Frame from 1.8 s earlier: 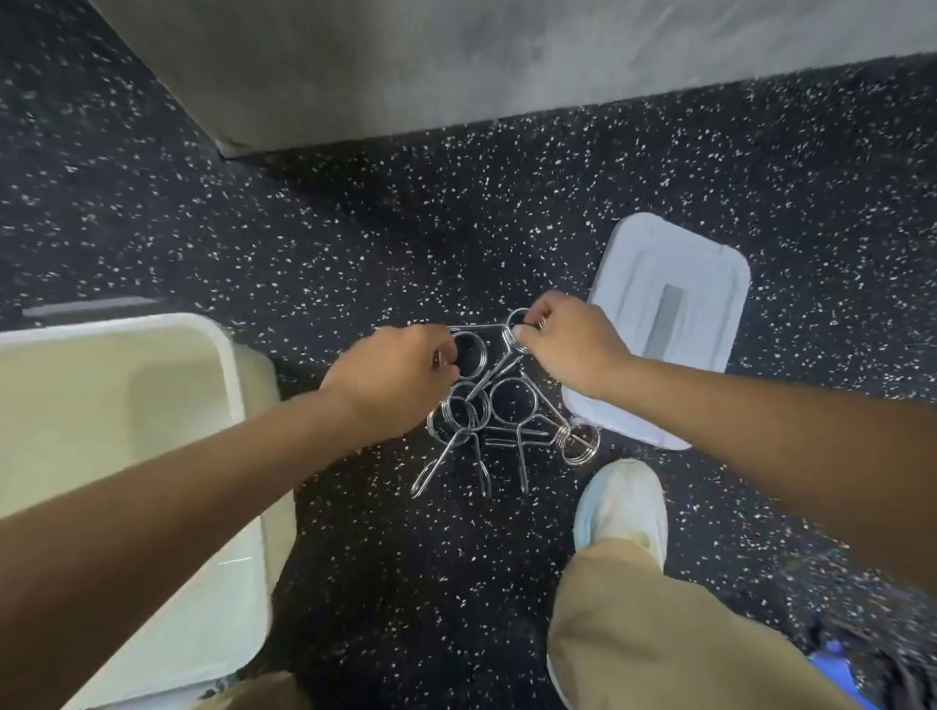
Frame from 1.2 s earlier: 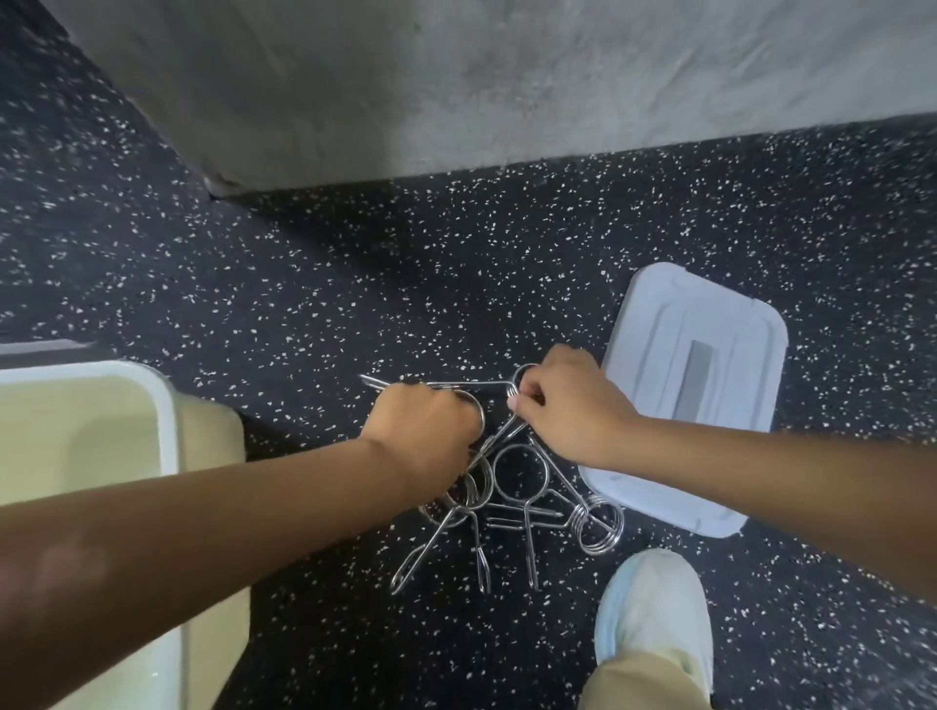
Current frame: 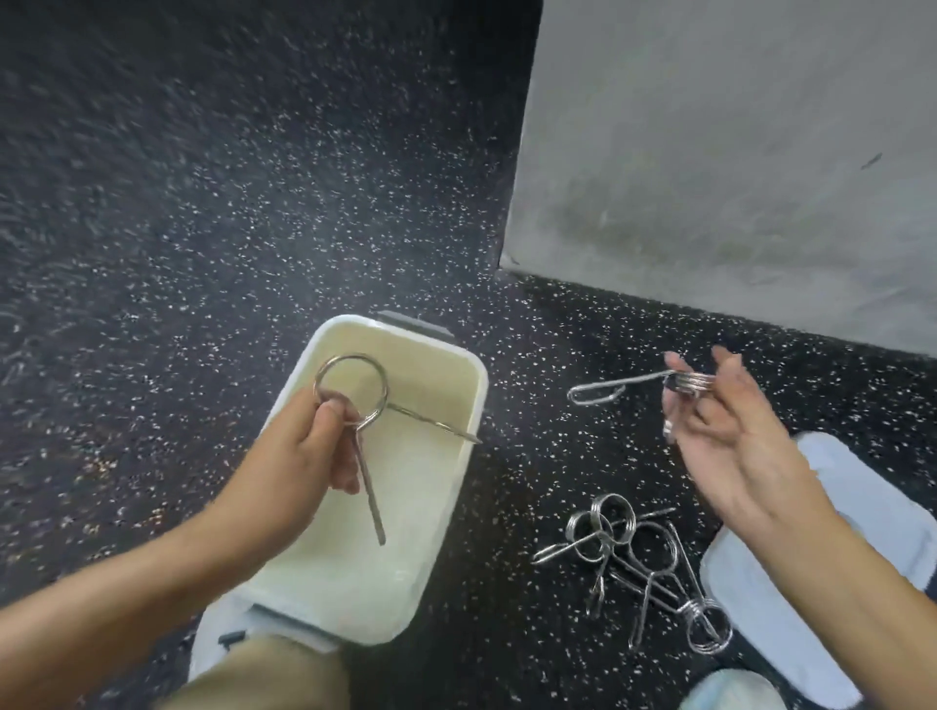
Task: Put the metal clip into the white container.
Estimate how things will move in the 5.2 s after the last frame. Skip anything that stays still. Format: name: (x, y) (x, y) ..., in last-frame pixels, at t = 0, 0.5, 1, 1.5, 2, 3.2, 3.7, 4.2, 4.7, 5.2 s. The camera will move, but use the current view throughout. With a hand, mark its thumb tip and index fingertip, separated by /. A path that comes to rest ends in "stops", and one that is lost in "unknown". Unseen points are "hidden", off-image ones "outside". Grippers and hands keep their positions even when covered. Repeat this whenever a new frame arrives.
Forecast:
metal spring clip: (366, 410) (363, 477) (351, 499) stops
metal spring clip: (671, 385) (497, 352) (358, 411) (373, 417) (385, 418) stops
metal spring clip: (606, 524) (606, 524) (606, 524) (606, 524) (606, 524) (623, 513) (593, 487) (562, 509) (464, 508) (325, 499)
metal spring clip: (591, 543) (591, 543) (591, 543) (591, 543) (591, 543) (591, 543) (591, 543) (582, 535) (565, 490) (538, 459)
left hand: (336, 402)/(358, 423) (342, 504)/(344, 497) (347, 512)/(352, 516) (341, 495)/(351, 515) (364, 456)/(373, 467) (594, 552)/(612, 516) (577, 500)/(584, 478) (561, 518)/(544, 499) (462, 529)/(444, 482) (322, 523)/(278, 502)
right hand: (719, 364)/(705, 354) (453, 327)/(462, 285) (325, 454)/(345, 388) (376, 455)/(370, 391) (380, 393)/(380, 372) (707, 577)/(700, 567) (702, 561)/(693, 553) (578, 564)/(577, 489) (542, 508)/(556, 442) (506, 476)/(531, 399)

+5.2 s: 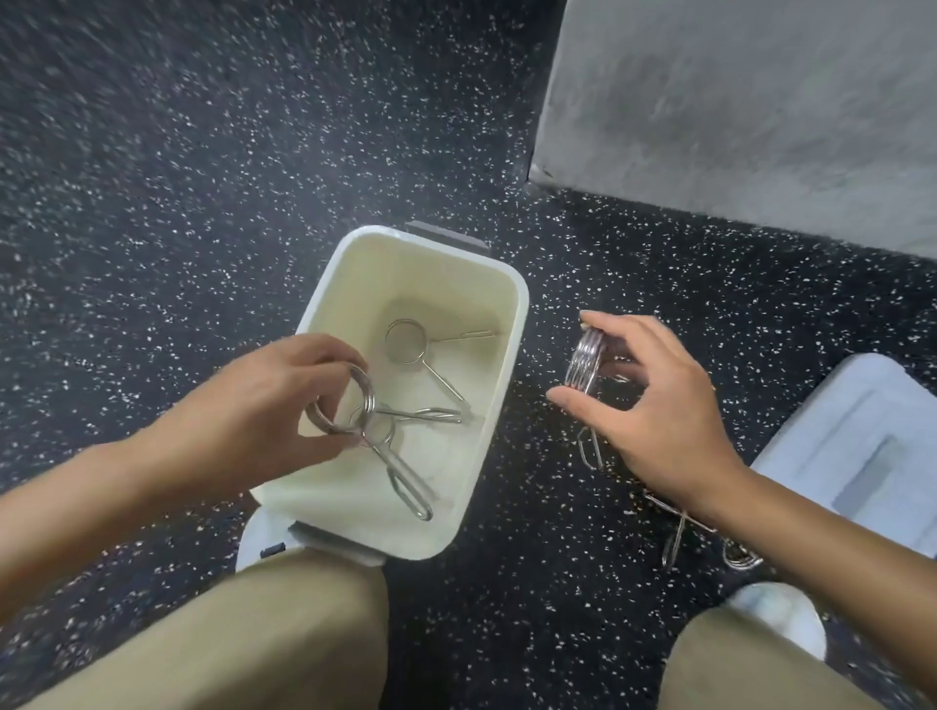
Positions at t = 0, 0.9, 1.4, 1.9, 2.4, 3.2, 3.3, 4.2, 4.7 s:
metal spring clip: (363, 417) (393, 432) stops
metal spring clip: (589, 375) (470, 302) (381, 334) (394, 342) (399, 331) stops
metal spring clip: (679, 521) (679, 521) (679, 521) (679, 521) (679, 521) (679, 521) (679, 521) (658, 490) (645, 468)
metal spring clip: (739, 552) (739, 552) (739, 552) (739, 552) (739, 552) (739, 552) (739, 552) (756, 551) (797, 520)
left hand: (361, 442)/(316, 419) (375, 453)/(390, 394) (359, 420)/(324, 414) (363, 410)/(330, 412) (357, 387)/(328, 391) (669, 456)/(638, 438) (673, 485)/(660, 457) (683, 506)/(630, 479) (643, 466)/(653, 420)
right hand: (555, 392)/(581, 311) (426, 340)/(431, 246) (351, 353)/(357, 297) (389, 360)/(385, 318) (395, 332)/(398, 301) (737, 427)/(729, 406) (751, 469)/(749, 443) (759, 581)/(753, 528) (794, 553)/(776, 485)

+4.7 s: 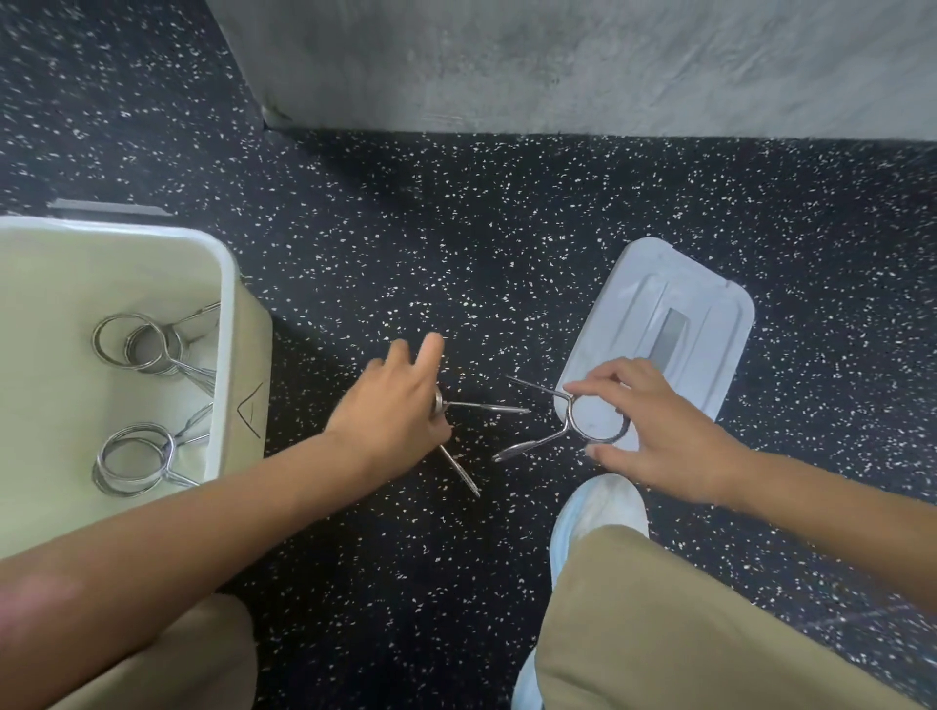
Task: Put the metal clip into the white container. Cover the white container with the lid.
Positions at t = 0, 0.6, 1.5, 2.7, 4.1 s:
metal spring clip: (442, 411) (226, 349) (92, 473) (103, 462) (103, 462)
metal spring clip: (583, 417) (478, 335) (1, 254) (117, 358) (134, 352)
left hand: (439, 410)/(436, 361) (256, 370)/(218, 316) (58, 503)/(52, 519) (102, 492)/(113, 452) (270, 456)/(247, 457)
right hand: (585, 449)/(563, 389) (471, 372)/(473, 285) outside/(38, 167) (115, 374)/(111, 314) (603, 356)/(646, 352)

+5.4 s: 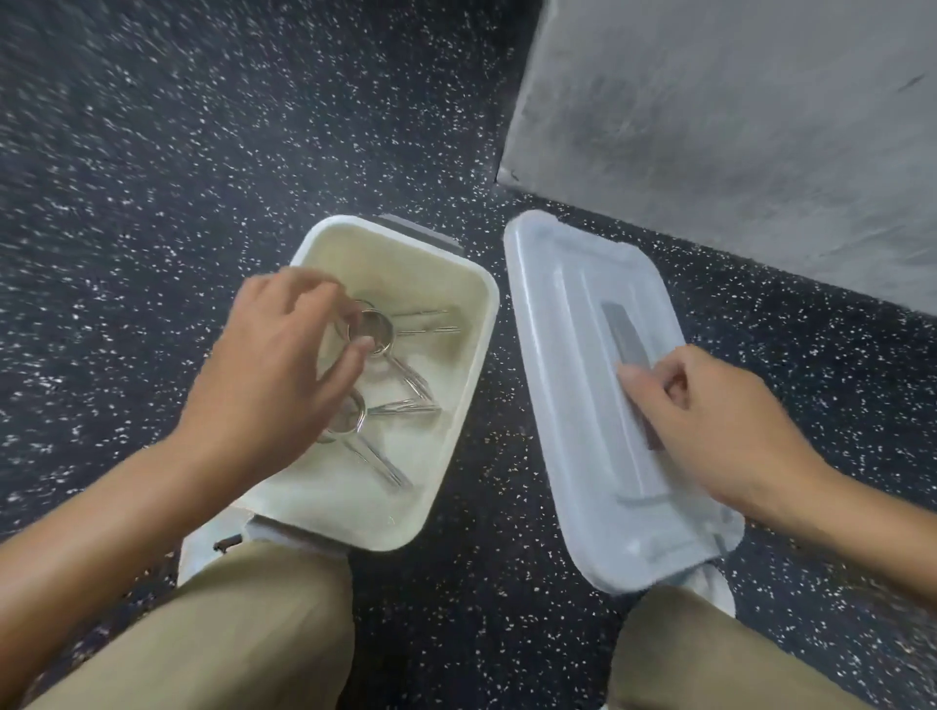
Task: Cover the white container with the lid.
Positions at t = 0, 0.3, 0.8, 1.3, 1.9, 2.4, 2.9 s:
white lid with gray handle: (622, 395) (447, 398) (338, 401) (278, 376) (304, 374) (338, 382) (372, 377)
left hand: (363, 344)/(348, 328) (288, 330)/(274, 299) (200, 333)/(252, 307) (277, 330)/(269, 258) (289, 607)/(338, 444) (298, 545)/(335, 456) (342, 541)/(359, 452)
right hand: (622, 358)/(643, 402) (467, 388)/(506, 407) (399, 387)/(419, 417) (378, 398)/(396, 422) (411, 252)/(448, 211) (432, 259)/(445, 251) (452, 257)/(460, 248)

